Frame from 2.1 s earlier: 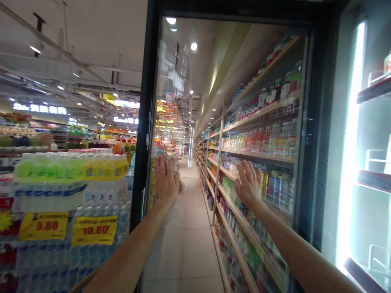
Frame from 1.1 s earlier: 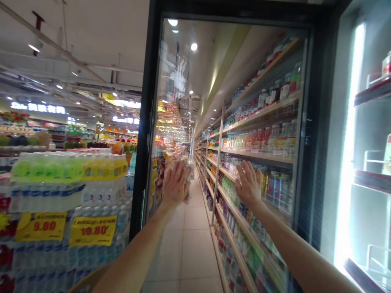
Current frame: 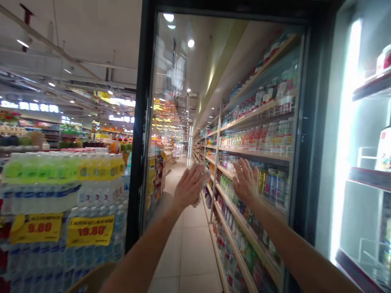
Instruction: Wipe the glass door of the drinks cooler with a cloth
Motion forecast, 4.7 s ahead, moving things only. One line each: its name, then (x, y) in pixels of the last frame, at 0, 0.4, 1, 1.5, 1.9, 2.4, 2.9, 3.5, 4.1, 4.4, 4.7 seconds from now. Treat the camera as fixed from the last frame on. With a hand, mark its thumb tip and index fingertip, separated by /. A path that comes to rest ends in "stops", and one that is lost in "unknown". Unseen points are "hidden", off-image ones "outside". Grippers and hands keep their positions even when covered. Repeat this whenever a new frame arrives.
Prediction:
crumpled pale cleaning cloth: (199, 181) (203, 185) (200, 180) (190, 164) (179, 154) (197, 166) (198, 177) (171, 178) (172, 177) (196, 187) (167, 174)
left hand: (200, 184)/(208, 174) (206, 188)/(213, 177) (203, 183)/(208, 172) (197, 167)/(197, 154) (185, 153)/(183, 141) (200, 170)/(205, 158) (199, 182)/(206, 172) (176, 183)/(178, 170) (178, 179)/(179, 166) (197, 191)/(203, 180) (171, 173)/(166, 161)

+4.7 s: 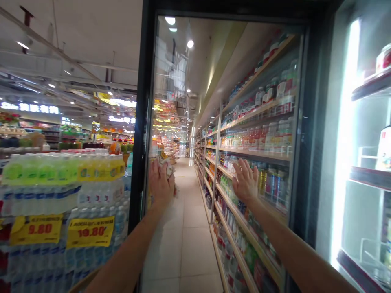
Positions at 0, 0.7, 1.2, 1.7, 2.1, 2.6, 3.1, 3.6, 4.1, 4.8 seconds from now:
crumpled pale cleaning cloth: (166, 175) (176, 166) (169, 166) (200, 179) (210, 181) (192, 173) (173, 170) (170, 165) (179, 165) (168, 173)
left hand: (171, 175)/(166, 162) (180, 166)/(176, 153) (176, 165)/(170, 153) (203, 183)/(210, 172) (214, 187)/(221, 176) (195, 175)/(199, 163) (178, 168)/(175, 155) (175, 165)/(172, 153) (185, 169)/(186, 156) (174, 172)/(169, 159)

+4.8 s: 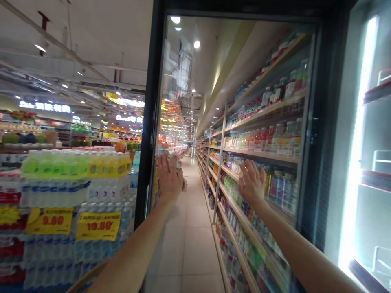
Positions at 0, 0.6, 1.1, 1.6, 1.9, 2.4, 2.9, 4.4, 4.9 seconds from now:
crumpled pale cleaning cloth: (175, 170) (196, 186) (179, 174) (180, 161) (210, 171) (213, 168) (211, 168) (223, 165) (212, 165)
left hand: (181, 169)/(176, 157) (198, 191)/(204, 180) (185, 174)/(184, 161) (185, 160)/(181, 148) (213, 178)/(220, 167) (218, 175)/(224, 163) (216, 174)/(220, 159) (194, 175)/(194, 161) (196, 176)/(193, 161)
right hand: (239, 178)/(239, 164) (240, 178)/(239, 165) (240, 177)/(239, 165) (241, 178)/(240, 165) (240, 178)/(240, 165) (241, 178)/(240, 165) (240, 178)/(239, 165) (220, 174)/(215, 163) (208, 175)/(203, 163)

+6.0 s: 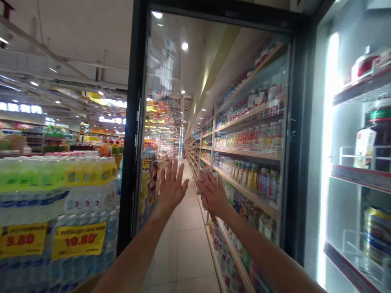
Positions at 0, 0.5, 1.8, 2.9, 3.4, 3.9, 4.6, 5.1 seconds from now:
crumpled pale cleaning cloth: (206, 184) (240, 178) (217, 198) (239, 207) (272, 211) (239, 206) (249, 201) (251, 204)
right hand: (204, 192)/(198, 180) (230, 184)/(233, 170) (214, 204)/(212, 190) (229, 213)/(230, 199) (262, 210)/(271, 197) (232, 210)/(230, 196) (240, 201)/(244, 187) (242, 209)/(245, 195)

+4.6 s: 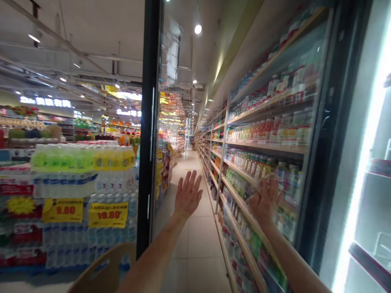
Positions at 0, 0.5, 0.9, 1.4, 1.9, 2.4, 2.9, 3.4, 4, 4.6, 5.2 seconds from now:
crumpled pale cleaning cloth: (265, 192) (267, 196) (222, 193) (232, 190) (253, 185) (283, 184) (267, 174) (227, 177) (224, 177) (222, 179) (208, 195)
left hand: (200, 189)/(201, 176) (201, 189)/(202, 175) (200, 188)/(202, 175) (201, 188)/(201, 176) (201, 189)/(202, 176) (201, 189)/(202, 175) (200, 189)/(201, 175) (200, 188)/(201, 175) (200, 189)/(201, 176) (200, 189)/(201, 175) (191, 185)/(198, 174)
right hand: (254, 192)/(260, 178) (256, 200)/(260, 186) (219, 203)/(215, 190) (225, 198)/(224, 183) (243, 189)/(246, 176) (272, 181)/(282, 169) (255, 177)/(260, 163) (223, 189)/(218, 177) (221, 188)/(215, 177) (220, 191)/(214, 179) (211, 205)/(200, 198)

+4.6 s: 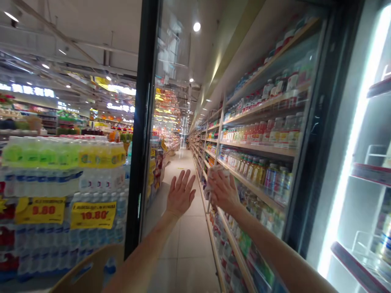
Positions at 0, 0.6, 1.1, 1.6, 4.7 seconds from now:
crumpled pale cleaning cloth: (217, 179) (201, 195) (189, 201) (188, 192) (257, 249)
left hand: (194, 189)/(195, 175) (185, 184)/(193, 174) (176, 210)/(181, 196) (177, 206)/(180, 190) (174, 248)/(169, 243)
right hand: (215, 191)/(209, 179) (204, 205)/(193, 198) (192, 214)/(178, 210) (190, 210)/(181, 201) (247, 244)/(253, 234)

